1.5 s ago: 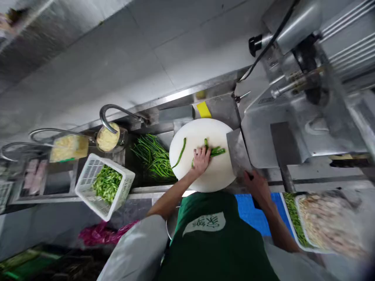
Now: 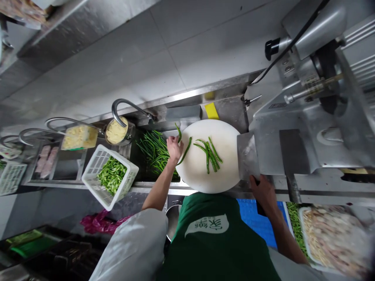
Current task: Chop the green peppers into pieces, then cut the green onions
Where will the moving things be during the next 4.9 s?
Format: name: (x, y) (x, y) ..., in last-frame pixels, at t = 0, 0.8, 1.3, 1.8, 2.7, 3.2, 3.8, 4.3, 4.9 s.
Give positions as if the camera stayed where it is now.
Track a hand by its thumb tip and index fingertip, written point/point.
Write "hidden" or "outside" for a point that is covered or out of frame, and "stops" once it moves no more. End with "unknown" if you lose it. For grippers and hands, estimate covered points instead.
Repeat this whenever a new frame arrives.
steel cleaver with black handle: (248, 158) (249, 157) (249, 161) (245, 159) (238, 154) (217, 161) (214, 160) (204, 155) (220, 156)
left hand: (183, 142)/(181, 138) (215, 154)/(205, 144) (206, 159)/(207, 155) (198, 157)/(201, 153) (198, 166)/(192, 156) (204, 160)/(195, 151) (205, 161)/(195, 151) (205, 161)/(195, 151) (208, 162)/(200, 150)

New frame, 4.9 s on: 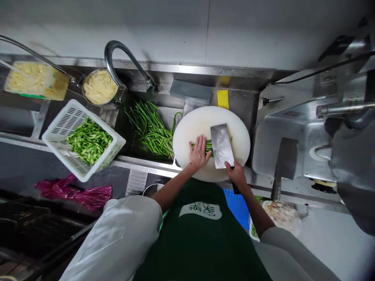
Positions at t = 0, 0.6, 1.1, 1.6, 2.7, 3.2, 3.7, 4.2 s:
steel cleaver with black handle: (222, 148) (220, 147) (210, 143) (226, 147) (246, 149) (232, 149) (225, 142) hidden
left hand: (211, 151)/(206, 138) (212, 151)/(206, 137) (210, 151)/(206, 137) (217, 151)/(212, 137) (221, 155)/(221, 144) (225, 154)/(220, 139) (222, 156)/(220, 141) (225, 149)/(228, 146)
right hand: (225, 161)/(228, 165) (224, 161)/(227, 165) (213, 158)/(216, 161) (230, 162)/(231, 165) (245, 162)/(244, 168) (235, 165)/(236, 168) (230, 158)/(231, 161) unknown

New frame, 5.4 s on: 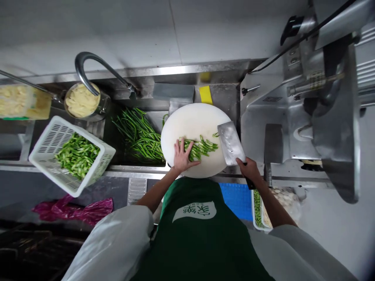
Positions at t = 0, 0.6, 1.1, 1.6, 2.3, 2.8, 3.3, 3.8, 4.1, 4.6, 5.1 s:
steel cleaver with black handle: (231, 144) (201, 147) (138, 153) (159, 153) (187, 152) (190, 151) (190, 151) (199, 145) (224, 149) stops
bunch of long green peppers: (197, 148) (196, 141) (128, 150) (58, 162) hidden hidden hidden hidden hidden hidden hidden
bunch of long green peppers: hidden hidden hidden hidden hidden hidden (132, 132) (148, 129) (191, 140) (187, 144) (190, 142)
left hand: (199, 163)/(190, 143) (209, 151)/(203, 138) (138, 153)/(127, 144) (66, 155)/(66, 153) (143, 144)/(147, 141) (137, 133)/(135, 132) (138, 135)/(139, 134) (152, 135)/(157, 135) (196, 146)/(198, 140) (178, 154)/(187, 153) (193, 138)/(196, 132)
right hand: (236, 160)/(240, 165) (205, 164)/(207, 164) (145, 169)/(150, 170) unknown

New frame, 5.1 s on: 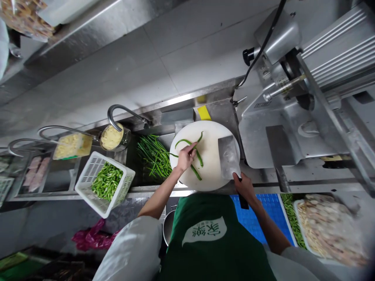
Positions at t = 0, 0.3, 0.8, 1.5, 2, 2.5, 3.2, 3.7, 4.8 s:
steel cleaver with black handle: (229, 158) (229, 159) (233, 155) (234, 156) (232, 155) (232, 155) (232, 155) hidden (200, 159)
bunch of long green peppers: (193, 155) (187, 163) (201, 149) (200, 162) (196, 160) (196, 161) (199, 161) (203, 158) (201, 156)
left hand: (195, 151)/(197, 146) (189, 167)/(185, 166) (205, 164)/(199, 153) (193, 172)/(193, 166) (179, 157)/(181, 159) (184, 158)/(186, 157) (180, 162)/(180, 158) (195, 170)/(193, 162) (195, 169)/(185, 158)

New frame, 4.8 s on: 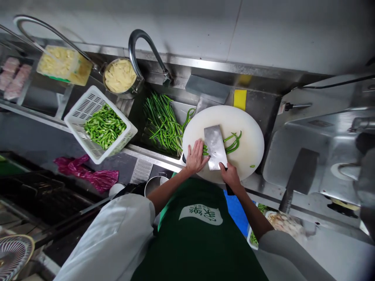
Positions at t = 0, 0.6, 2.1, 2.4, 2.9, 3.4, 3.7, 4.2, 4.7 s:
steel cleaver with black handle: (216, 148) (212, 142) (232, 139) (232, 143) (221, 136) (239, 142) (237, 144) (228, 139) (246, 146)
bunch of long green peppers: (221, 148) (221, 148) (217, 148) (218, 148) (220, 147) (213, 149) stops
left hand: (209, 157)/(203, 142) (207, 157)/(202, 142) (214, 159)/(211, 144) (221, 157)/(217, 143) (220, 158)/(216, 143) (224, 160)/(221, 144) (228, 159)/(224, 144) (226, 160)/(224, 144) (235, 161)/(233, 145)
right hand: (219, 162)/(221, 167) (217, 157)/(219, 161) (233, 153)/(233, 159) (235, 158)/(235, 164) (224, 154)/(226, 158) (242, 156)/(241, 163) (241, 159)/(242, 165) (232, 155)/(233, 159) (250, 160)/(249, 166)

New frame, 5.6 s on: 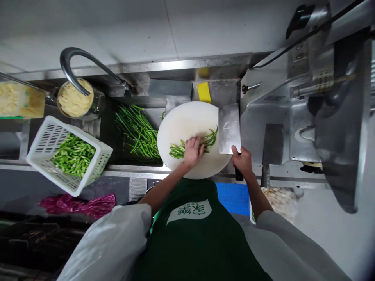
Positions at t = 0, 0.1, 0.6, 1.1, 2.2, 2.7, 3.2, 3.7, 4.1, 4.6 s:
steel cleaver with black handle: (229, 130) (236, 133) (224, 136) (216, 136) (229, 139) (222, 134) (240, 148) (211, 145) (194, 145) (82, 165)
bunch of long green peppers: (192, 146) (192, 145) (191, 149) (190, 149) (191, 150) (190, 150) (198, 148) (204, 143) (194, 142) (59, 159)
left hand: (204, 146)/(203, 138) (207, 140)/(206, 136) (213, 154)/(211, 141) (216, 155)/(212, 141) (218, 157)/(219, 144) (219, 157)/(219, 143) (191, 162)/(179, 145) (215, 155)/(208, 138) (202, 147)/(195, 137) (64, 153)/(58, 149)
right hand: (231, 147)/(230, 153) (237, 148)/(235, 155) (231, 151)/(233, 157) (224, 151)/(226, 156) (234, 152)/(234, 158) (227, 148)/(228, 152) (244, 162)/(248, 170) (213, 160)/(213, 164) (195, 163)/(196, 166) (91, 172)/(101, 170)

